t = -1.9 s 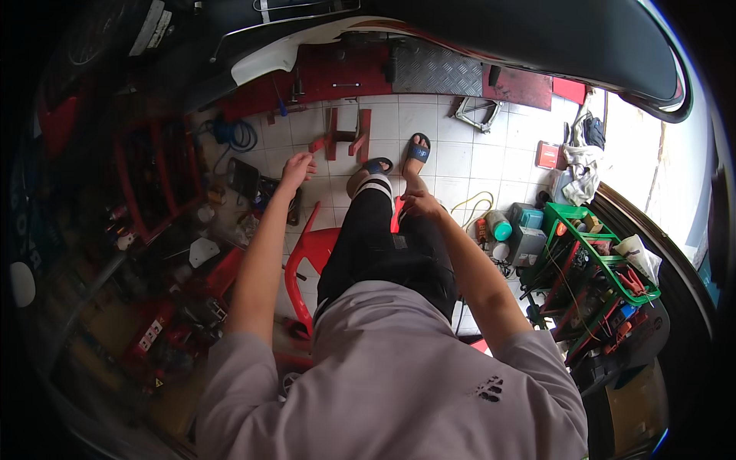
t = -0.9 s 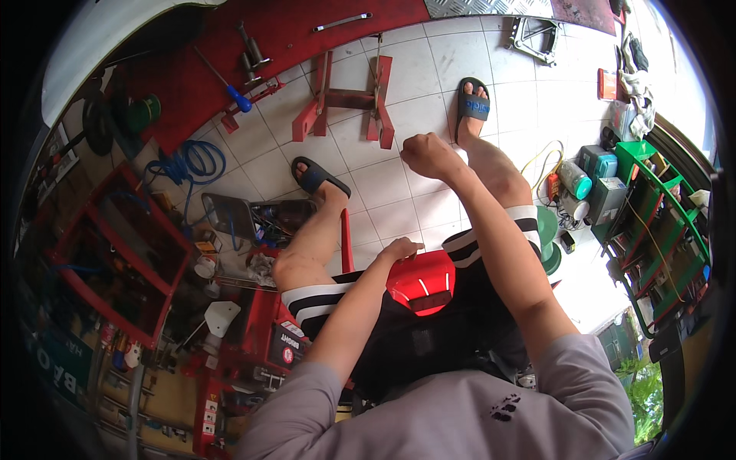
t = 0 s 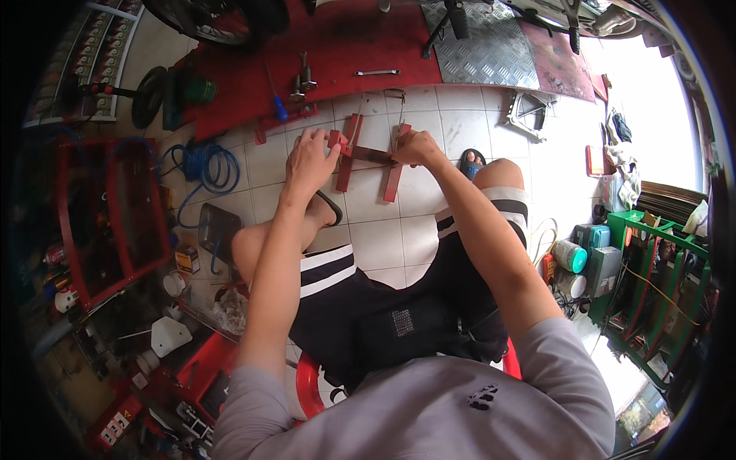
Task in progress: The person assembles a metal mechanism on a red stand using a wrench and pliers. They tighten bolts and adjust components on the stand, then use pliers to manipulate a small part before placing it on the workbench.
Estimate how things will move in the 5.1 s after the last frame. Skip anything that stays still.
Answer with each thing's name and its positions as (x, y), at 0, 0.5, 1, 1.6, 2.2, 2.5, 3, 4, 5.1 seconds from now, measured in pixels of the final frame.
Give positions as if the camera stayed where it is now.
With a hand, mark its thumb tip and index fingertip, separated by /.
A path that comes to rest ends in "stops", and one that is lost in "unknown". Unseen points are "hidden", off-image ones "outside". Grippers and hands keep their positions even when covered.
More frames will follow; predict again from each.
red metal stand: (370, 155) (396, 169) (383, 172) (378, 178) stops
silver wrench: (376, 72) (376, 72) (373, 75) (368, 98) (390, 157) (387, 173) (383, 166) (390, 193) (386, 203)
U-shaped metal bracket mechanism: (391, 95) (377, 104) (365, 112) stops
left hand: (335, 144)/(325, 134) (355, 164)/(358, 159) (348, 190)/(352, 185) (360, 115)/(360, 117) (393, 143)/(399, 150) (389, 168)/(395, 172) (384, 159)/(382, 162) (391, 191)/(398, 195) (380, 181)/(379, 191)
right hand: (402, 156)/(405, 158) (428, 167)/(412, 152) (388, 75)/(385, 72) (389, 101)/(389, 109) (424, 122)/(418, 125) (406, 119)/(400, 121) (411, 114)/(405, 116) (407, 126)/(403, 129) (401, 134)/(397, 136)

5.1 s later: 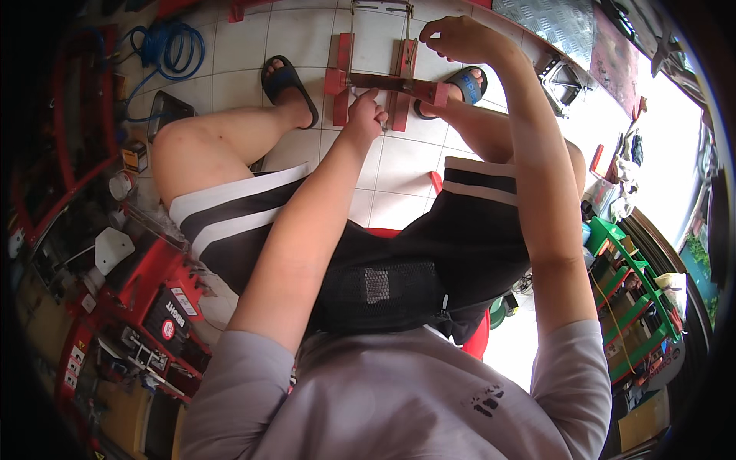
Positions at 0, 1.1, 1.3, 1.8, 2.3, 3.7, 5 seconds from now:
silver wrench: (378, 115) outside (293, 9) (302, 7) (293, 10) hidden (391, 30)
left hand: (377, 87)/(372, 98) (286, 5)/(276, 10) (303, 15)/(289, 22) (310, 16)/(296, 22) (300, 17)/(287, 22) outside/(209, 7) (387, 19)/(378, 29)
right hand: (429, 40)/(422, 41) (353, 77)/(352, 77) (354, 78)/(354, 80) (360, 82)/(357, 78) (364, 76)/(366, 77) (258, 43)/(252, 50) (389, 44)/(387, 40)

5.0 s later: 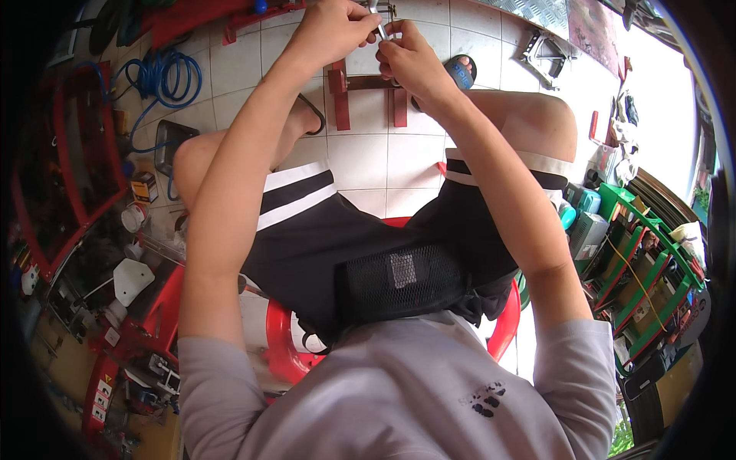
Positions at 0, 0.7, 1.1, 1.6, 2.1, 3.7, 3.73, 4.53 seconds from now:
silver wrench: (381, 30) (374, 74) (357, 76) (359, 78) (353, 81) (387, 90) (388, 91) (398, 110)
small metal bolt: hidden hidden hidden (315, 77) outside hidden hidden hidden
left hand: (375, 21)/(368, 31) (357, 77)/(351, 85) (345, 83)/(334, 94) (302, 76)/(298, 85) outside (386, 87)/(390, 92) (390, 89)/(392, 92) (406, 91)/(409, 101)
right hand: (380, 43)/(378, 40) (364, 60)/(362, 76) (338, 70)/(335, 76) (343, 74)/(340, 83) (341, 81)/(347, 91) (404, 18)/(400, 15) (407, 17)/(404, 15) (411, 13)/(411, 14)

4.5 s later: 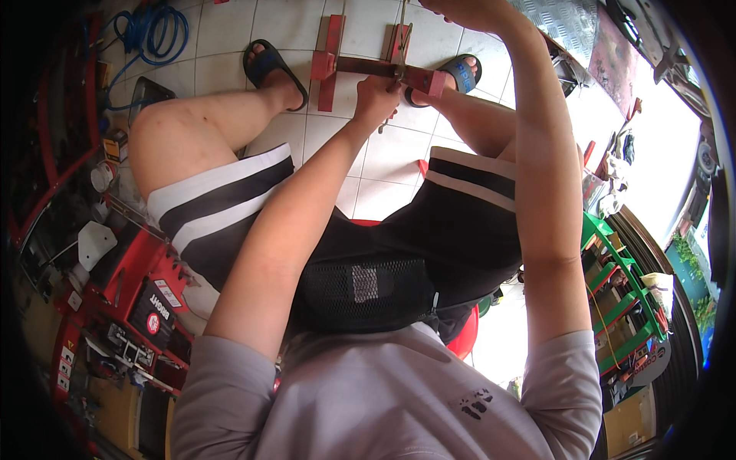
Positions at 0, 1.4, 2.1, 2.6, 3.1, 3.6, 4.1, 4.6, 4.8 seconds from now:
silver wrench: (388, 101) (383, 91) (384, 107) (385, 107) (391, 98) (394, 90) (393, 87) (394, 95) (394, 96)
right hand: (428, 1)/(427, 2) (424, 1)/outside (423, 2)/(420, 0) (420, 71)/(426, 74) (424, 85)/(428, 91) (435, 81)/(427, 81) stops

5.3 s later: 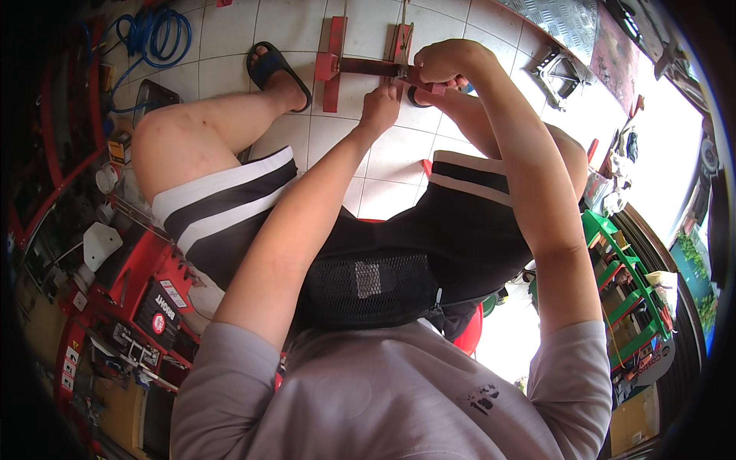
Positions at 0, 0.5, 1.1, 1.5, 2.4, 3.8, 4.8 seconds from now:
silver wrench: (391, 90) (396, 89) (393, 93) (392, 87) (401, 99) (396, 79) (402, 79)
left hand: (394, 85)/(393, 90) (404, 90)/(401, 89) (408, 76)/(409, 79) (396, 86)/(399, 95) (407, 78)/(403, 79) (395, 77)/(395, 79) (406, 81)/(405, 76)

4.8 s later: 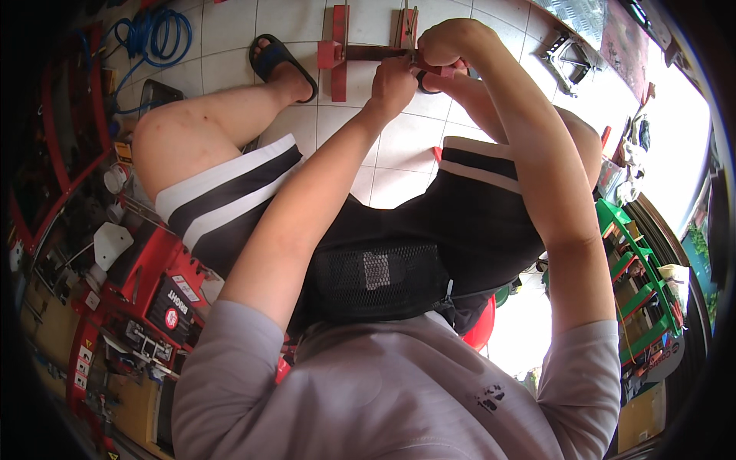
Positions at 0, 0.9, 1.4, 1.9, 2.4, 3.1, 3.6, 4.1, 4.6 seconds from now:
silver wrench: (408, 66) (398, 60) (407, 55) (406, 60) (391, 78) (400, 58) (400, 61) (402, 66) (407, 69)
left hand: (413, 68)/(412, 62) (410, 59)/(409, 62) (414, 54)/(408, 59) (413, 54)/(407, 62) (409, 56)/(407, 65) (405, 55)/(408, 65) (402, 59)/(399, 59) (405, 68)/(405, 64) (410, 65)/(415, 60)
right hand: (437, 61)/(445, 71) (440, 61)/(441, 71) (434, 59)/(442, 71) (440, 30)/(423, 18) (440, 9)/outside (440, 13)/(426, 1) (439, 16)/outside (439, 18)/(416, 1) (437, 18)/(415, 4)

